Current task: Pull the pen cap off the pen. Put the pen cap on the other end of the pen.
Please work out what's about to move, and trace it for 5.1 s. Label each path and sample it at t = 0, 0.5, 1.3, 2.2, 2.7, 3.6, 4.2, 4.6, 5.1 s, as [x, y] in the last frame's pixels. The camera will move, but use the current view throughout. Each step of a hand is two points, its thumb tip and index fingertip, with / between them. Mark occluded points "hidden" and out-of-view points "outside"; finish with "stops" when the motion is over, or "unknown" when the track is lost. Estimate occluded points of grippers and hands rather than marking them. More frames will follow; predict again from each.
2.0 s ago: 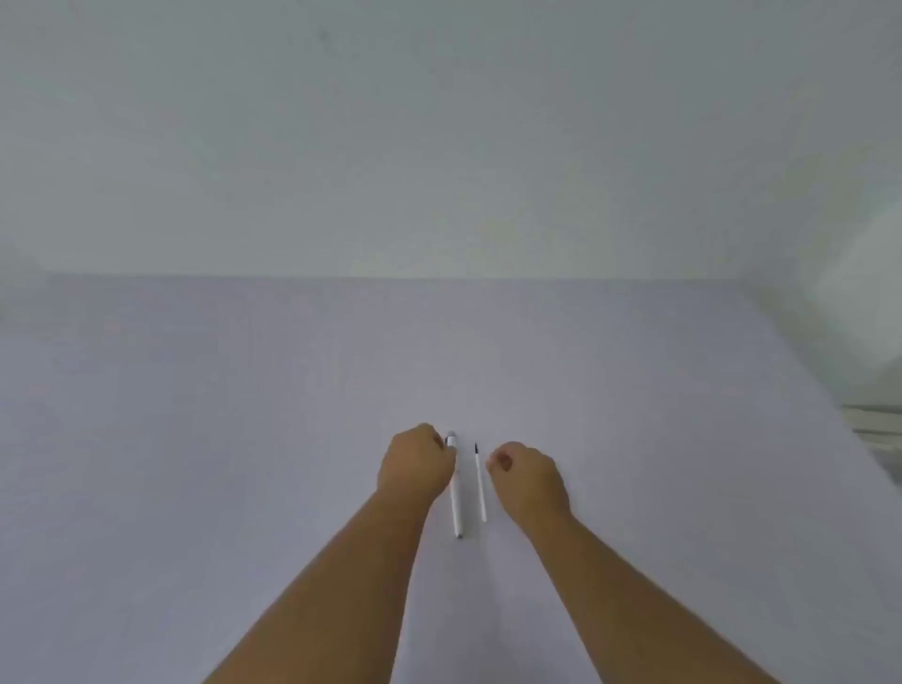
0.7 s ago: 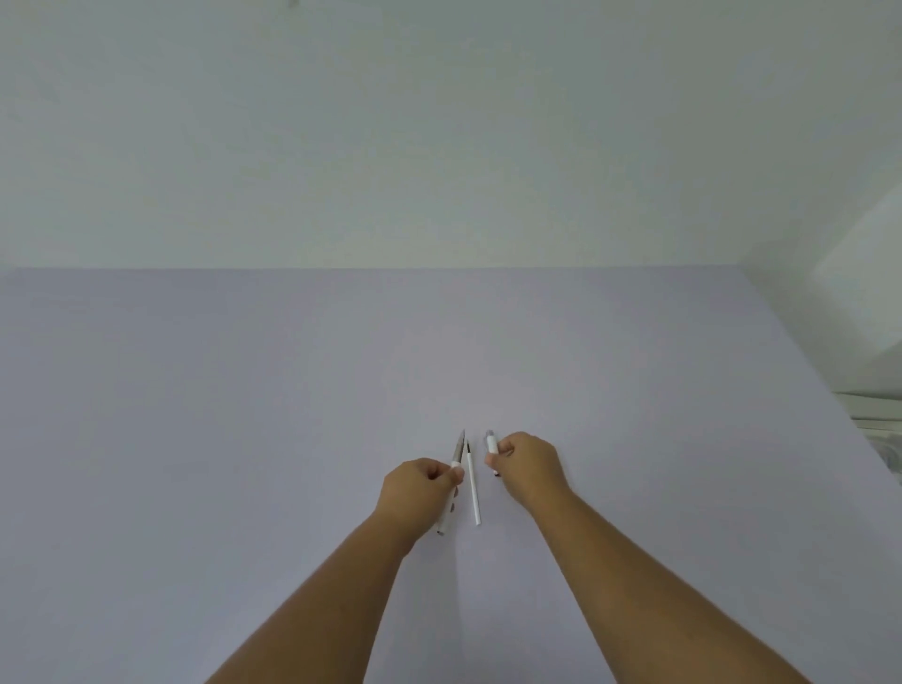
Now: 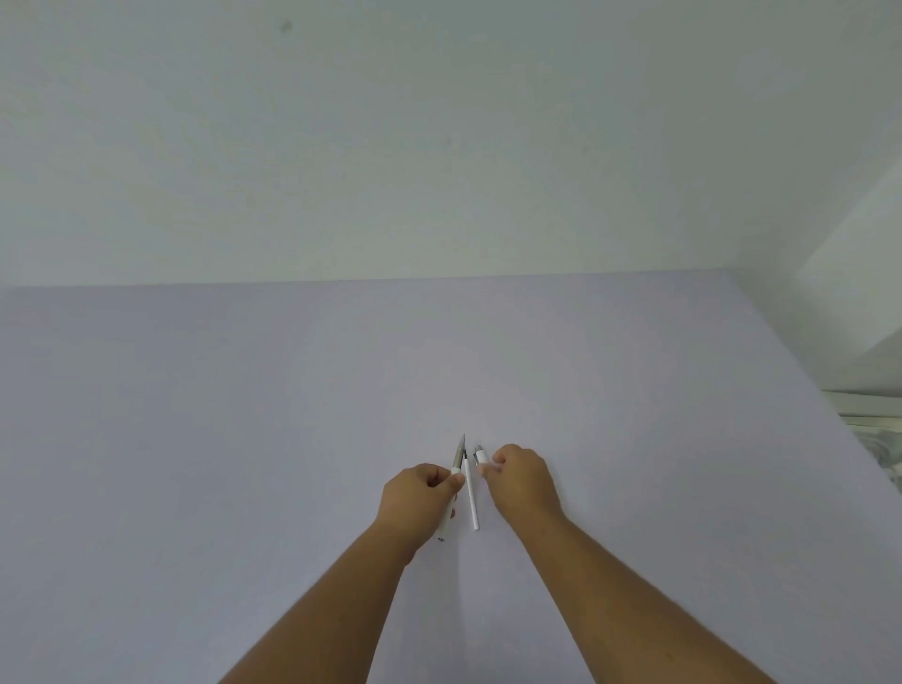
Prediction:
white pen barrel: [448, 506] [450, 490] [448, 497] [451, 484] [451, 483] [453, 481] [435, 478] [434, 476] [449, 476]
silver pen tip section: [459, 451] [473, 452] [476, 463] [481, 454] [490, 445] [503, 429] [507, 460] [503, 470] [503, 474]
clear refill with dark ink: hidden hidden hidden hidden hidden [478, 452] [457, 453] [455, 456] [471, 458]
left hand: [457, 469]/[456, 487] [456, 467]/[471, 486] [456, 469]/[467, 489] [462, 458]/[466, 476] [461, 459]/[465, 477] [469, 456]/[474, 473] [441, 466]/[460, 468] [441, 466]/[459, 468] [459, 466]/[475, 467]
right hand: [485, 455]/[494, 469] [465, 438]/[462, 454] [475, 446]/[472, 458] [472, 436]/[473, 451] [484, 449]/[476, 436] [496, 429]/[489, 421] [516, 467]/[505, 457] [507, 471]/[505, 471] [492, 452]/[480, 447]

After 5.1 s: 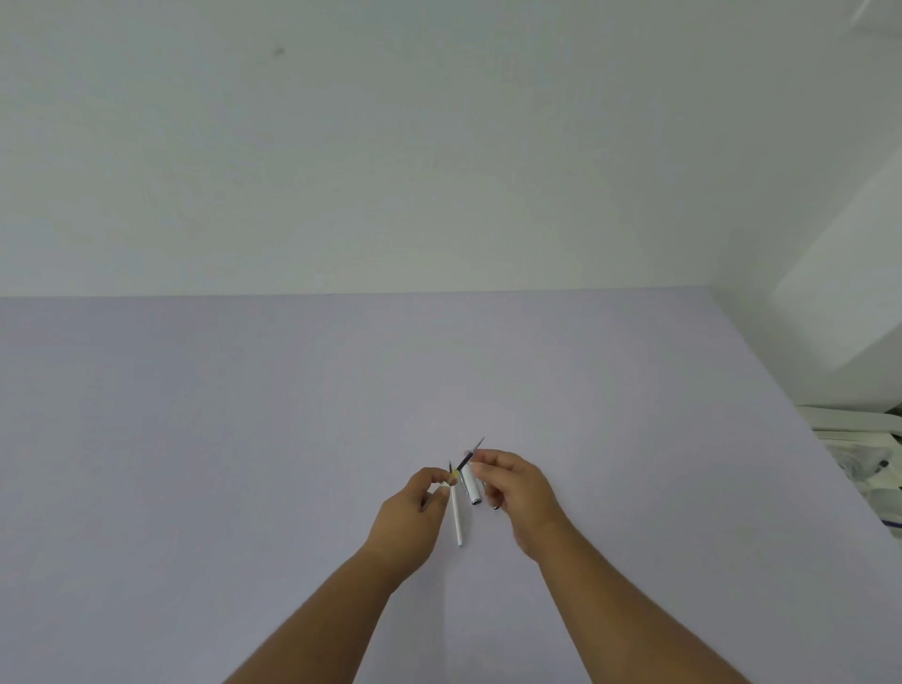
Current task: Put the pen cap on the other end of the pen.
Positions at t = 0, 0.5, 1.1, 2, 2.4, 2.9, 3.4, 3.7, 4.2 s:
white pen barrel: [433, 492] [425, 510] [417, 507] [422, 520] [438, 516] [441, 507] [422, 519] [422, 522] [436, 520]
silver pen tip section: [487, 489] [487, 493] [487, 493] [487, 493] [487, 493] [487, 493] [486, 489] [483, 471] [485, 439]
white ink refill: [455, 505] [455, 505] [455, 505] [468, 465] [472, 484] [457, 487] [439, 494] [440, 497] [454, 496]
clear refill with dark ink: [455, 474] [513, 504] [498, 495] hidden hidden [511, 512] stops
left hand: [443, 482]/[459, 483] [433, 496]/[441, 501] [422, 495]/[431, 499] [435, 506]/[442, 504] [451, 505]/[461, 503] [453, 498]/[463, 493] [434, 506]/[449, 493] [435, 508]/[450, 498] [442, 507]/[460, 492]
right hand: [476, 468]/[464, 463] [510, 489]/[512, 492] [496, 484]/[493, 488] [460, 475]/[457, 474] [472, 463]/[465, 475] [488, 449]/[483, 466] [503, 484]/[504, 488] [491, 474]/[495, 484] [484, 442]/[479, 443]

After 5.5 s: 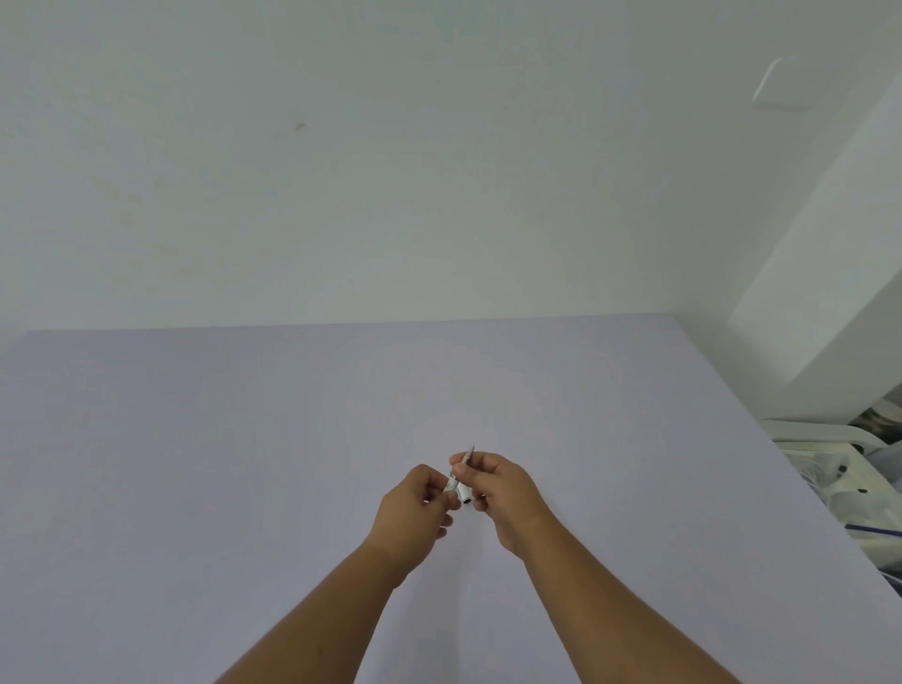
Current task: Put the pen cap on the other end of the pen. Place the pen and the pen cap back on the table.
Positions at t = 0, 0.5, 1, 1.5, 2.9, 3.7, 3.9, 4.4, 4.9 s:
white pen barrel: [441, 501] [443, 496] [442, 493] [442, 495] [447, 492] [447, 491] [446, 491] [421, 514] [421, 516]
white pen cap: [465, 492] [465, 492] [465, 492] [465, 492] [465, 492] [465, 492] [465, 492] [461, 488] [458, 466]
silver pen tip section: [465, 463] [466, 461] [463, 460] [463, 463] [471, 460] [468, 458] [466, 458] [432, 464] [431, 467]
left hand: [447, 491]/[448, 491] [451, 487]/[449, 485] [446, 491]/[446, 489] [451, 492]/[449, 491] [453, 489]/[451, 489] [453, 488]/[450, 490] [451, 486]/[449, 489] [431, 496]/[432, 487] [431, 498]/[429, 491]
right hand: [452, 468]/[447, 464] [451, 453]/[460, 472] [453, 452]/[450, 458] [453, 447]/[460, 468] [453, 451]/[472, 475] [457, 448]/[457, 458] [454, 447]/[458, 457] [465, 463]/[469, 482] [455, 452]/[452, 462]

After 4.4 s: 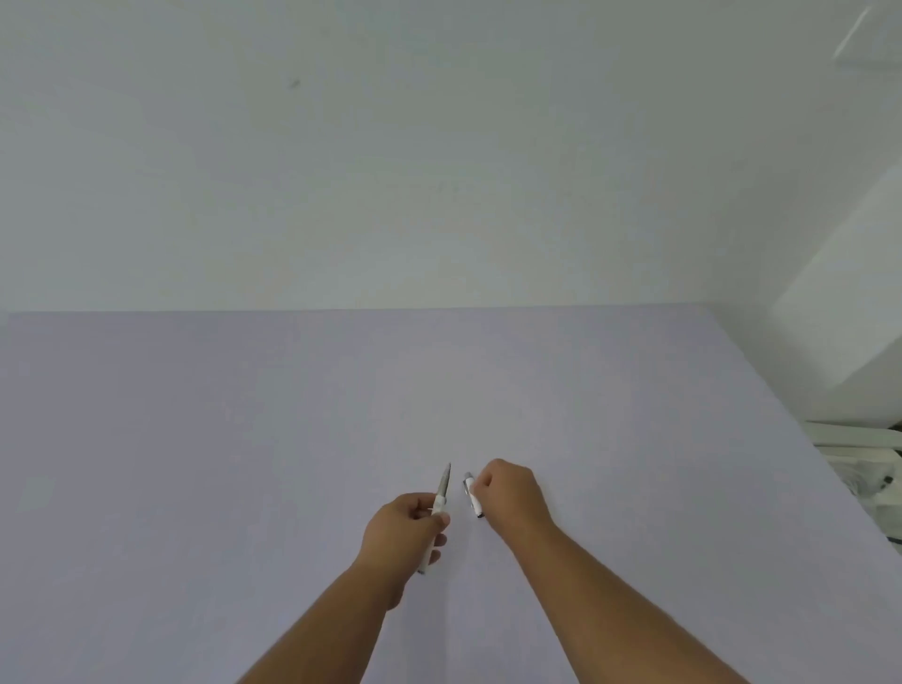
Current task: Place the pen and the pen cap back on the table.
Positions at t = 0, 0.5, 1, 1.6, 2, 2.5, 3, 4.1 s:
white pen barrel: [431, 536] [430, 537] [441, 543] [446, 554] [452, 549] [460, 545] stops
white pen cap: [474, 495] [468, 470] [465, 460] [465, 481] [471, 478] [467, 485] [459, 487] [459, 489]
clear refill with dark ink: hidden hidden hidden hidden hidden [516, 522] [493, 520] [488, 527]
left hand: [442, 515]/[443, 504] [442, 516]/[439, 507] [455, 526]/[454, 515] [460, 531]/[461, 523] [467, 525]/[465, 515] stops
right hand: [479, 474]/[484, 497] [469, 462]/[466, 472] [459, 459]/[460, 461] [457, 482]/[458, 487] [466, 473]/[466, 482] [522, 514]/[517, 514] [503, 518]/[497, 517] [493, 522]/[492, 525]

